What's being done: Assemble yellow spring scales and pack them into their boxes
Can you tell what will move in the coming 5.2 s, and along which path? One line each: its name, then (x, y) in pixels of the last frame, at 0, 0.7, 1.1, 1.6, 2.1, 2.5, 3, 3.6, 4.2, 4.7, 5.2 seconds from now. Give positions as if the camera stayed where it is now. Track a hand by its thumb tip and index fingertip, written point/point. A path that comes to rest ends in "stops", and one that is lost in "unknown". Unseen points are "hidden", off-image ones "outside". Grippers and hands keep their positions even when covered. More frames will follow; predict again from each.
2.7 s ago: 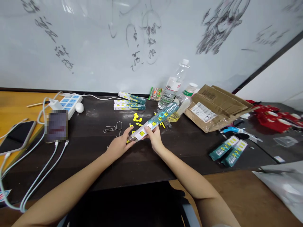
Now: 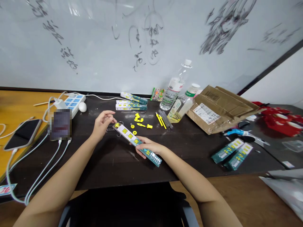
white and teal carton box: (139, 145) (139, 144) (139, 142) (138, 143) (139, 143) (139, 144) (141, 145) (128, 127) (135, 123) (123, 109) (131, 97)
left hand: (113, 117)/(114, 113) (120, 121)/(122, 118) (119, 121)/(119, 120) (120, 121)/(122, 121) (121, 121)/(124, 124) (123, 123)/(126, 119) (125, 125)/(126, 117) (112, 117)/(111, 113) (118, 120)/(116, 114) (106, 108)/(106, 107) (115, 94)/(114, 94)
right hand: (136, 147)/(132, 144) (136, 144)/(133, 139) (136, 143)/(134, 138) (135, 145)/(132, 139) (134, 143)/(133, 138) (134, 142)/(133, 138) (135, 142)/(133, 138) (147, 124)/(141, 128) (156, 123)/(156, 122) (151, 124)/(155, 116) (146, 130)/(149, 119)

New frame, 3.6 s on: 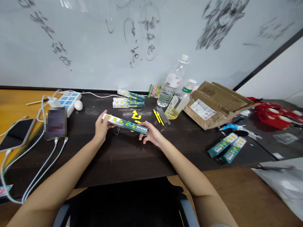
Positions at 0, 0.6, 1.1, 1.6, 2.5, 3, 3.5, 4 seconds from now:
white and teal carton box: (125, 124) (133, 120) (120, 107) (127, 94) (131, 97) stops
left hand: (108, 115)/(107, 111) (115, 118)/(113, 112) (102, 106)/(103, 105) (111, 92)/(110, 92) (117, 95)/(116, 96) (116, 108)/(119, 106) (115, 123)/(119, 122) (119, 127)/(122, 127)
right hand: (145, 122)/(139, 126) (153, 120)/(153, 119) (149, 121)/(152, 113) (143, 127)/(146, 116) (141, 129)/(142, 118) (142, 128)/(141, 122) (157, 118)/(155, 116) (159, 120)/(159, 120)

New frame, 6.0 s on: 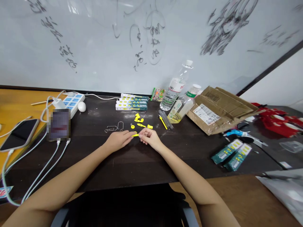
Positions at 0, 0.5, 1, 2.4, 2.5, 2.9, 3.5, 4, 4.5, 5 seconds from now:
yellow rod with spring: (135, 135) (133, 136) (130, 136) (131, 135) (131, 135) (131, 136) (132, 137) (131, 138) stops
small yellow round nut: (135, 133) (135, 133) (135, 134) (137, 133) (136, 133) (134, 136) (129, 137) hidden hidden hidden
left hand: (132, 138)/(135, 134) (131, 138)/(132, 137) (130, 138)/(131, 137) (132, 137)/(134, 137) (132, 137)/(134, 137) (132, 139)/(133, 137) (133, 140)/(133, 139) (133, 140)/(134, 139) (131, 139)/(133, 140) (132, 140)/(131, 142)
right hand: (139, 136)/(140, 136) (151, 128)/(149, 126) (135, 137)/(134, 134) (137, 135)/(134, 132) (138, 135)/(135, 132) (136, 139)/(134, 134) (136, 139)/(136, 137) (135, 140)/(136, 140) stops

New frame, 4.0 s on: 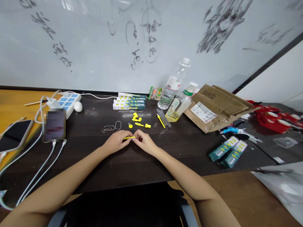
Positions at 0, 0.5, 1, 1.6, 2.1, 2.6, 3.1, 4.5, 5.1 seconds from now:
yellow rod with spring: (129, 137) (129, 137) (128, 139) (127, 141) (127, 144) (129, 148) (129, 149) (120, 137) (123, 138)
metal wire hook: hidden hidden hidden hidden hidden (116, 133) hidden (129, 137) (130, 137)
left hand: (130, 140)/(132, 139) (129, 139)/(131, 139) (130, 140)/(129, 142) (130, 143)/(127, 144) (130, 145)/(127, 147) (131, 151)/(128, 152) (131, 150)/(127, 151) (127, 128)/(127, 131) (130, 133)/(128, 135)
right hand: (133, 139)/(134, 140) (134, 139)/(134, 138) (133, 140)/(133, 140) (136, 141)/(133, 140) (135, 140)/(132, 140) (126, 134)/(120, 132) (129, 139)/(128, 138) (133, 137)/(133, 136) (133, 136)/(133, 136)

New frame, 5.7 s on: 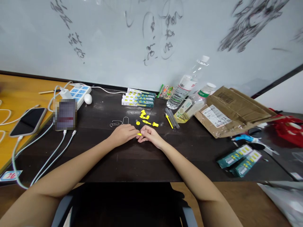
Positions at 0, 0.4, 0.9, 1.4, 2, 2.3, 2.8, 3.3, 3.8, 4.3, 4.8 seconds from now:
yellow rod with spring: (134, 132) (130, 129) (133, 130) (129, 140) (128, 142) (131, 141) (131, 140) (131, 139) stops
left hand: (138, 135)/(137, 136) (138, 135)/(141, 136) (135, 132)/(138, 134) (139, 134)/(137, 136) (140, 138)/(137, 140) (140, 139)/(136, 142) (139, 139)/(136, 141) (141, 138)/(138, 141) (139, 139)/(136, 142) stops
right hand: (141, 131)/(142, 133) (140, 136)/(143, 136) (141, 136)/(142, 135) (141, 134)/(144, 134) (140, 133)/(144, 134) (139, 135)/(143, 136) (139, 135)/(142, 136) (139, 133)/(143, 135) (141, 138)/(142, 139) stops

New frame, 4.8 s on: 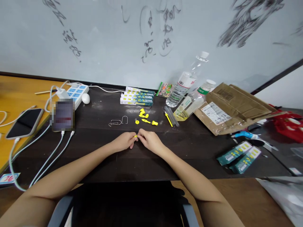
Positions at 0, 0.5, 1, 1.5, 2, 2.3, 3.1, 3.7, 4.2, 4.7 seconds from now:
yellow rod with spring: (133, 138) (134, 134) (135, 134) (135, 134) (135, 134) (136, 136) (133, 135) (135, 124) (131, 124) (128, 121)
small yellow round nut: hidden (137, 132) (138, 131) (138, 131) hidden hidden hidden (141, 128) (138, 131) (134, 130)
left hand: (136, 138)/(135, 142) (138, 134)/(136, 132) (138, 133)/(136, 134) (138, 134)/(136, 137) (141, 136)/(135, 137) (140, 137)/(136, 141) (137, 137)/(135, 136) (133, 122)/(132, 120) (132, 121)/(133, 117) (129, 119)/(130, 113)
right hand: (139, 136)/(139, 139) (140, 134)/(139, 135) (141, 133)/(142, 135) (141, 134)/(142, 137) (140, 136)/(137, 128) (141, 135)/(138, 136) (139, 136)/(140, 137) (143, 128)/(143, 131) (140, 130)/(138, 132) (138, 135)/(137, 137)

